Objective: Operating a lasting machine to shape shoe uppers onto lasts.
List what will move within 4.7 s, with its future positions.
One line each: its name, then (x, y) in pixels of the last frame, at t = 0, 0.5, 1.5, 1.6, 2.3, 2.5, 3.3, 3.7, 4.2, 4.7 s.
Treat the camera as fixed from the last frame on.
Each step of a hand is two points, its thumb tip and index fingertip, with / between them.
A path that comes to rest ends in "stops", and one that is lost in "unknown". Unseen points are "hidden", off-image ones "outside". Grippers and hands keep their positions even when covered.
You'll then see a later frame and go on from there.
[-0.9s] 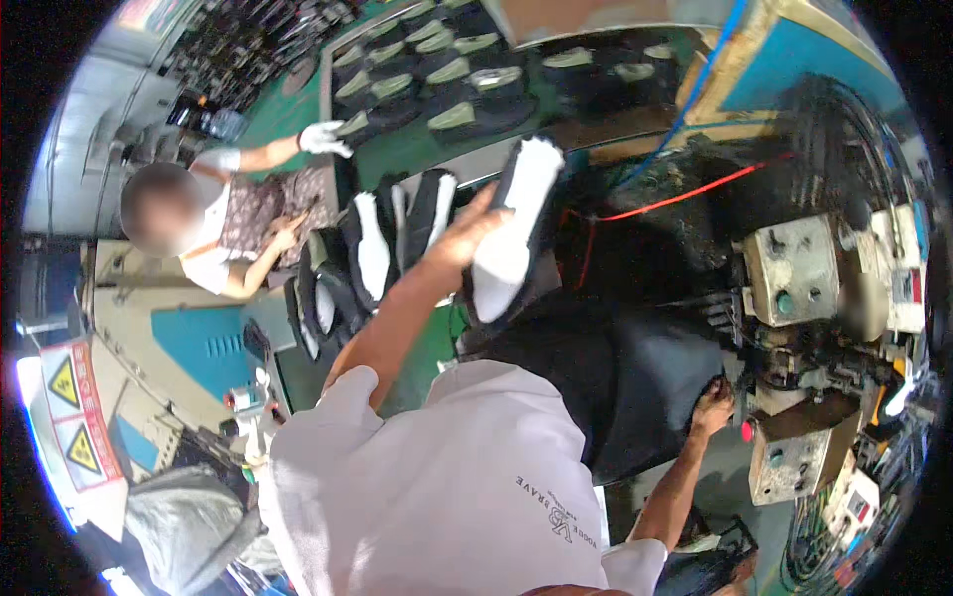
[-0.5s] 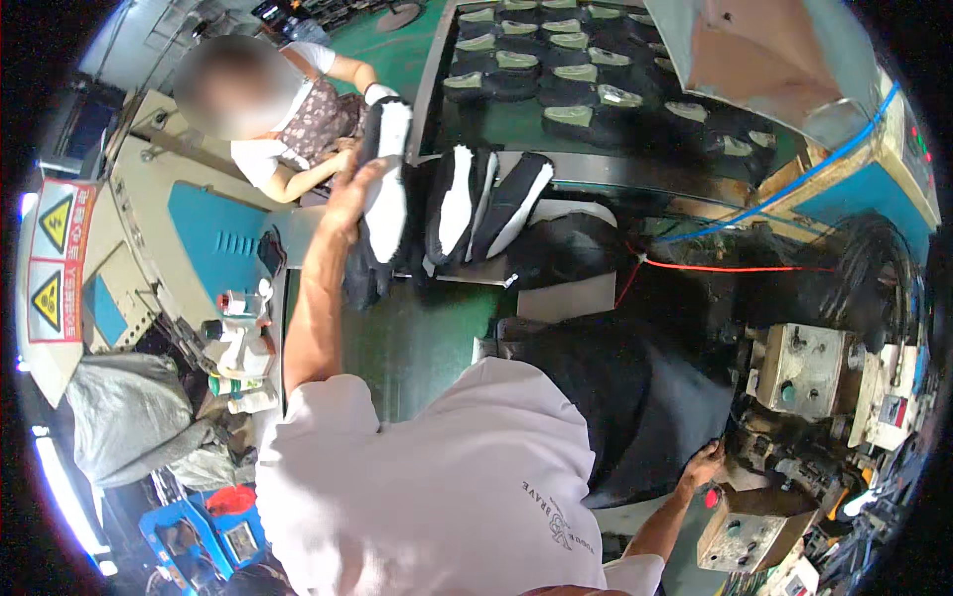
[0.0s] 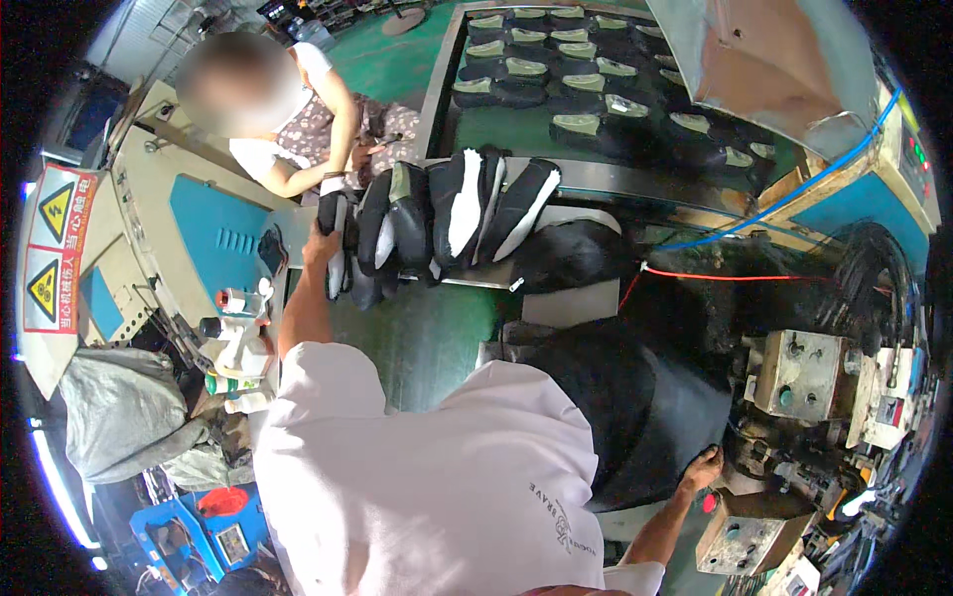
black lasted shoe with white insole: hidden hidden outside outside (522, 595) (525, 589) (681, 511) (693, 497) (708, 501) (712, 493)
left hand: (336, 229)/(314, 213) (342, 234)/(323, 220) (696, 258)/(709, 251) (716, 302)/(727, 297) (664, 465)/(666, 474) (651, 472)/(654, 480) (709, 482)/(718, 476) (707, 479)/(731, 467) (688, 496)/(737, 499) (725, 472)/(740, 472)
right hand: (715, 444)/(721, 443) (710, 450)/(718, 450) (666, 475)/(679, 476) (657, 483)/(669, 484) (538, 592)/outside (545, 589)/outside (610, 491)/(624, 484) (628, 475)/(661, 492) (625, 473)/(674, 506) (637, 472)/(689, 487)

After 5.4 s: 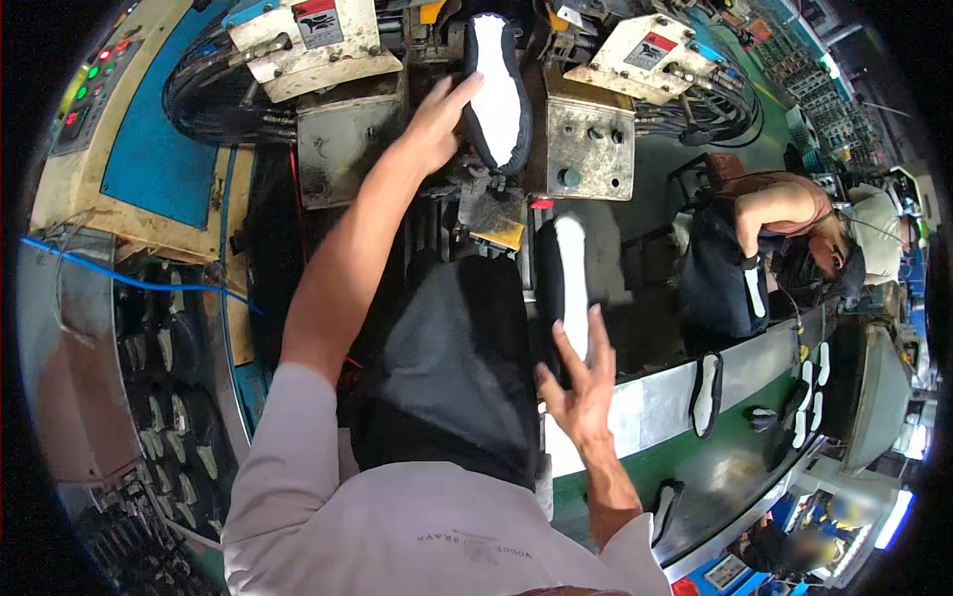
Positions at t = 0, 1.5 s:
black lasted shoe with white insole: (566, 292) (537, 123)
black lasted shoe with white insole: (494, 92) (393, 328)
left hand: (474, 80)/(469, 85) (386, 333)/(380, 327)
right hand: (546, 370)/(556, 327) (481, 181)/(492, 164)

